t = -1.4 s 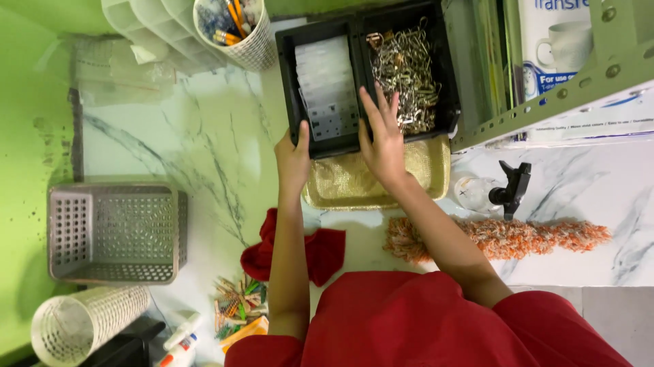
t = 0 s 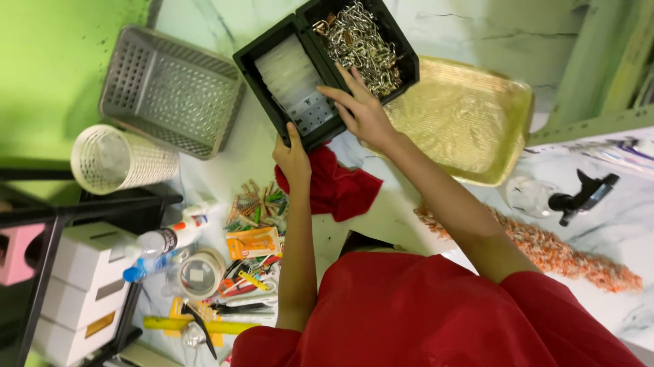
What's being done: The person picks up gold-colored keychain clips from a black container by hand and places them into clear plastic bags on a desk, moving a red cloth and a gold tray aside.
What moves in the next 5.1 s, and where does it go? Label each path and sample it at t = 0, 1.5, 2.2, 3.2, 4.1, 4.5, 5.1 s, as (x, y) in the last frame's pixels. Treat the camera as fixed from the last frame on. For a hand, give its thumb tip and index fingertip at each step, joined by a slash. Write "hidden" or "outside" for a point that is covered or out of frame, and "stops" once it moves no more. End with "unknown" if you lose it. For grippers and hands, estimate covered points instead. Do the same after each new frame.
black two-compartment container: (325, 67) (302, 114) (302, 114) (304, 116) (322, 135) (332, 140) (329, 139)
red cloth: (332, 186) (337, 130) (361, 41) (337, 64) stops
gold tray: (455, 120) (455, 120) (455, 120) (460, 81) (446, 70) (463, 90) (466, 96)
left hand: (290, 124)/(295, 128) (301, 114)/(296, 96) (341, 43)/(328, 22) (356, 146)/(354, 135) (351, 182)/(357, 178) (348, 194)/(352, 194) (351, 151)/(348, 145)
right hand: (337, 103)/(322, 87) (327, 127)/(317, 105) (364, 45)/(384, 23) (384, 107)/(383, 89) (426, 138)/(420, 125) (421, 154)/(413, 143) (371, 159)/(357, 137)

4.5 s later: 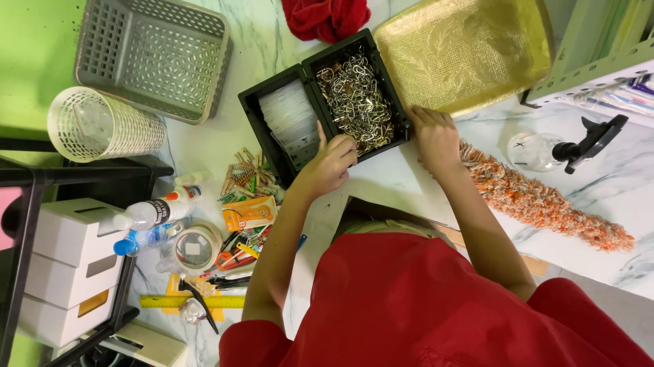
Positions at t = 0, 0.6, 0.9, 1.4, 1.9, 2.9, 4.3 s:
left hand: (343, 167)/(348, 167) (347, 120)/(344, 113) (344, 113)/(343, 101) (362, 122)/(351, 88) (347, 105)/(352, 94) (348, 92)/(347, 84) outside
right hand: (419, 123)/(411, 110) (368, 129)/(353, 105) (360, 104)/(355, 94) (359, 87)/(361, 81) (370, 64)/(363, 76) (352, 99)/(352, 79) outside

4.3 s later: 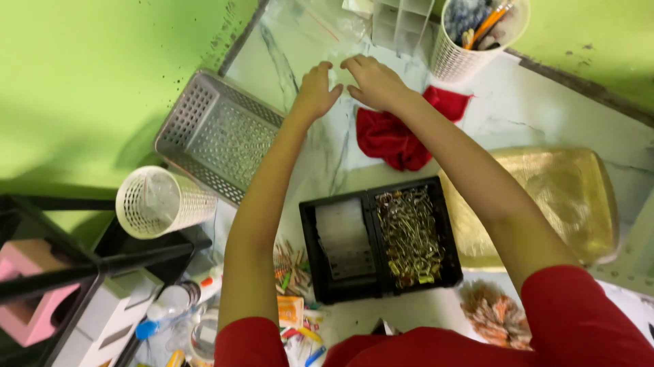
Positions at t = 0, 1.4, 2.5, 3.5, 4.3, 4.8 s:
clear plastic packet with green label: (307, 43) (319, 75) (386, 130) (412, 154) stops
large clear zip bag with red strip: (327, 25) (371, 66) (463, 135) stops
bunch of small clear plastic bags: hidden (382, 115) (535, 193) (568, 171) (540, 179) (536, 199)
left hand: (343, 85)/(333, 65) (304, 102)/(308, 62) (382, 142)/(373, 125) (488, 155)/(472, 122) (450, 149)/(451, 135) (450, 155)/(452, 153)
right hand: (350, 90)/(344, 66) (391, 111)/(395, 76) (511, 146)/(511, 130) (525, 149)/(519, 139) (466, 184)/(480, 157) (448, 181)/(464, 147)

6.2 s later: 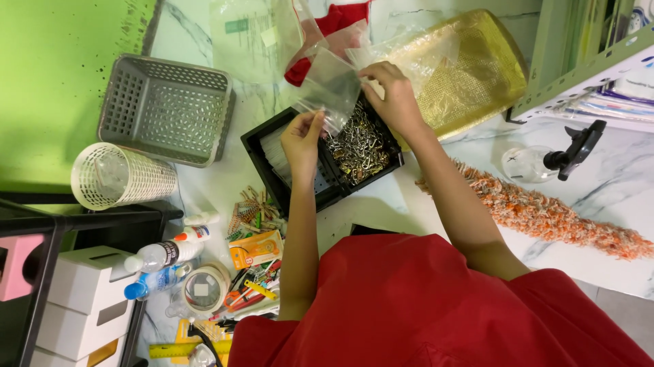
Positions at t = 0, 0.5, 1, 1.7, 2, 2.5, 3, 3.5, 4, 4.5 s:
small clear zip bag: (329, 90) (309, 85) (325, 92) (325, 117) (326, 117) (330, 106) (320, 68) (335, 60) stops
small clear zip bag with white label: hidden hidden hidden (391, 97) (391, 97) (391, 97) (391, 96) (361, 69) (360, 67) (350, 103)
left hand: (322, 115)/(324, 114) (305, 109)/(308, 108) (325, 116)/(329, 114) (347, 133)/(342, 140) (356, 131)/(349, 139) (338, 110)/(337, 111) (328, 64)/(325, 65) (361, 83)/(352, 76) (366, 125)/(360, 118) (352, 129)/(351, 135)
right hand: (362, 85)/(361, 77) (367, 93)/(369, 78) (360, 114)/(356, 103) (355, 144)/(354, 139) (359, 132)/(366, 131) (393, 103)/(392, 86) (401, 102)/(401, 92) (387, 90)/(392, 95) (364, 128)/(380, 123) (369, 124)/(381, 123)

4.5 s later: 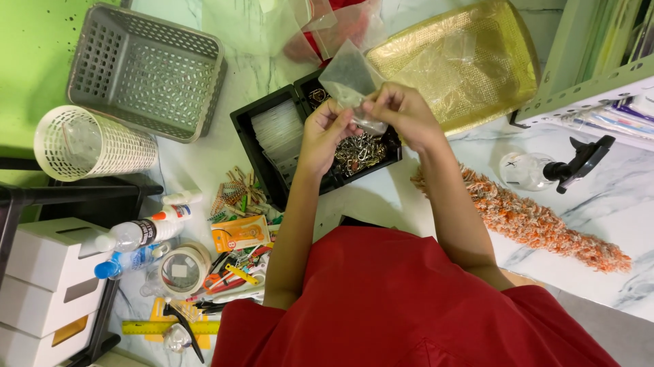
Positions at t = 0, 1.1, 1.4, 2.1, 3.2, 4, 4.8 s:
small clear zip bag with white label: (354, 86) (332, 113) (311, 114) (291, 119) (310, 123) (304, 125) (287, 126)
handful of metal keychain clips: hidden hidden hidden hidden hidden (347, 108) (310, 113)
left hand: (349, 113)/(346, 118) (357, 135)/(305, 91) (329, 137)/(278, 77) (267, 130)/(248, 74) (336, 148)/(299, 100) (330, 156)/(298, 101) (323, 153)/(275, 102)
right hand: (367, 108)/(379, 109) (356, 119)/(349, 100) (344, 165)/(339, 80) (348, 118)/(357, 97) (355, 106)/(354, 99) (349, 107)/(354, 100) (319, 95)/(322, 91)

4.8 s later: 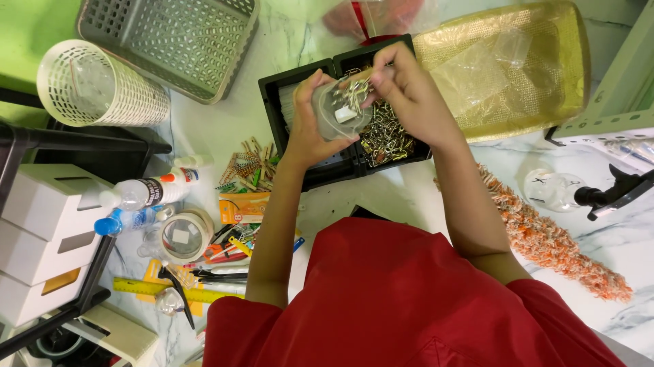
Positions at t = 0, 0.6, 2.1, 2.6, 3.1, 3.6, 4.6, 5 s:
small clear zip bag with white label: (341, 110) (345, 110) (347, 113) (349, 124) (348, 126) (346, 122) (350, 123) (351, 123)
handful of metal keychain clips: (358, 94) (408, 76) (374, 87) hidden hidden hidden hidden hidden
left hand: (356, 138)/(317, 74) (360, 137)/(324, 73) (360, 141)/(327, 77) (356, 126)/(322, 70) (349, 126)/(348, 114) (340, 137)/(335, 132) stops
right hand: (373, 75)/(376, 71) (419, 81)/(399, 42) (377, 79)/(365, 67) (357, 83)/(345, 83) (384, 129)/(372, 109) (400, 88)/(402, 84) (380, 99)/(376, 89) (411, 123)/(398, 113)

